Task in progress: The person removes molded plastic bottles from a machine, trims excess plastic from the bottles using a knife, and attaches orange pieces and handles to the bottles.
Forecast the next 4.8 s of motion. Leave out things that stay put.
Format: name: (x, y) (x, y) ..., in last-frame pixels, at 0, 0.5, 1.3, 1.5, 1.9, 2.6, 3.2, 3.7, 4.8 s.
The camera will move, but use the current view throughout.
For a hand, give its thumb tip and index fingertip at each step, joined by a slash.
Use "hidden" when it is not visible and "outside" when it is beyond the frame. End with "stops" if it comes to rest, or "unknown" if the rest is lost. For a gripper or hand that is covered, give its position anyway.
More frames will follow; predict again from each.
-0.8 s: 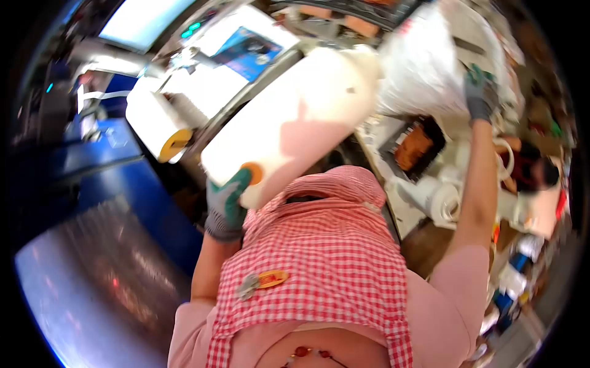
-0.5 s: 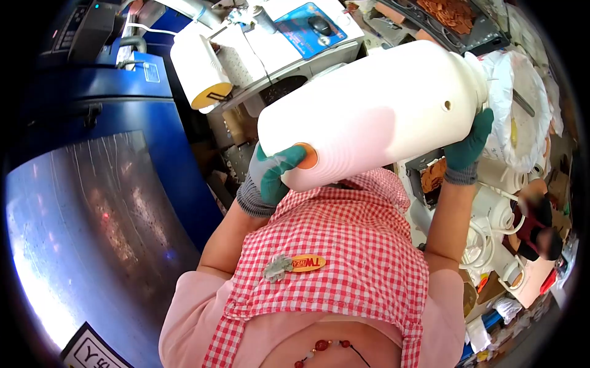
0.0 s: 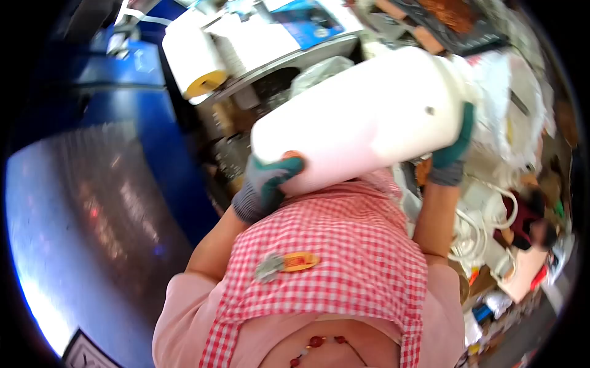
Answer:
white plastic bottle with orange dot: (364, 120) (324, 107) (312, 70) (288, 49) (179, 49) (189, 58) (188, 58) (195, 58) (195, 58)
white plastic bottle with orange dot: (195, 55) (195, 55) (174, 55) (158, 54) (227, 161) (224, 148) (232, 150) (233, 142) (363, 46)
left hand: (286, 161)/(291, 146) (287, 145)/(290, 140) (196, 95)/(175, 93) (169, 84)/(174, 80) (238, 202)/(236, 196) (238, 192)/(237, 189) (243, 193)/(246, 191) (242, 186)/(239, 176) (348, 69)/(339, 32)
right hand: (463, 101)/(456, 76) (410, 82)/(407, 72) (344, 115)/(346, 103) (313, 97)/(313, 85) (205, 54)/(201, 35) (216, 67)/(194, 55) (219, 67)/(194, 55) (238, 91)/(248, 59) (497, 97)/(500, 94)

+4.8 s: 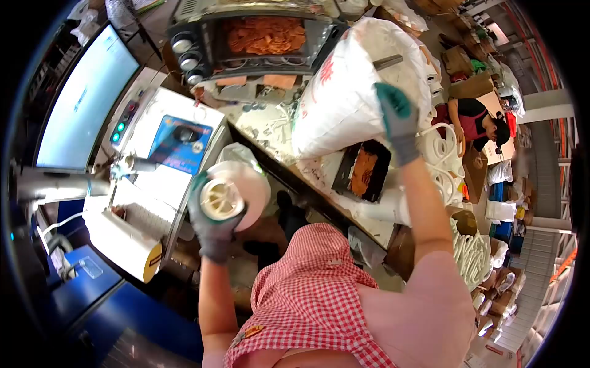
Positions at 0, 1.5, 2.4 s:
white plastic bottle with orange dot: (235, 195) (295, 117) (263, 120)
dark metal knife: (387, 63) (374, 54) (374, 46)
small yellow trimming tool: hidden (363, 70) (410, 106)
left hand: (240, 203)/(209, 177) (298, 122)/(278, 102) (286, 141)/(271, 122)
right hand: (371, 99)/(372, 90) (379, 43)/(380, 53) (398, 125)/(401, 101)

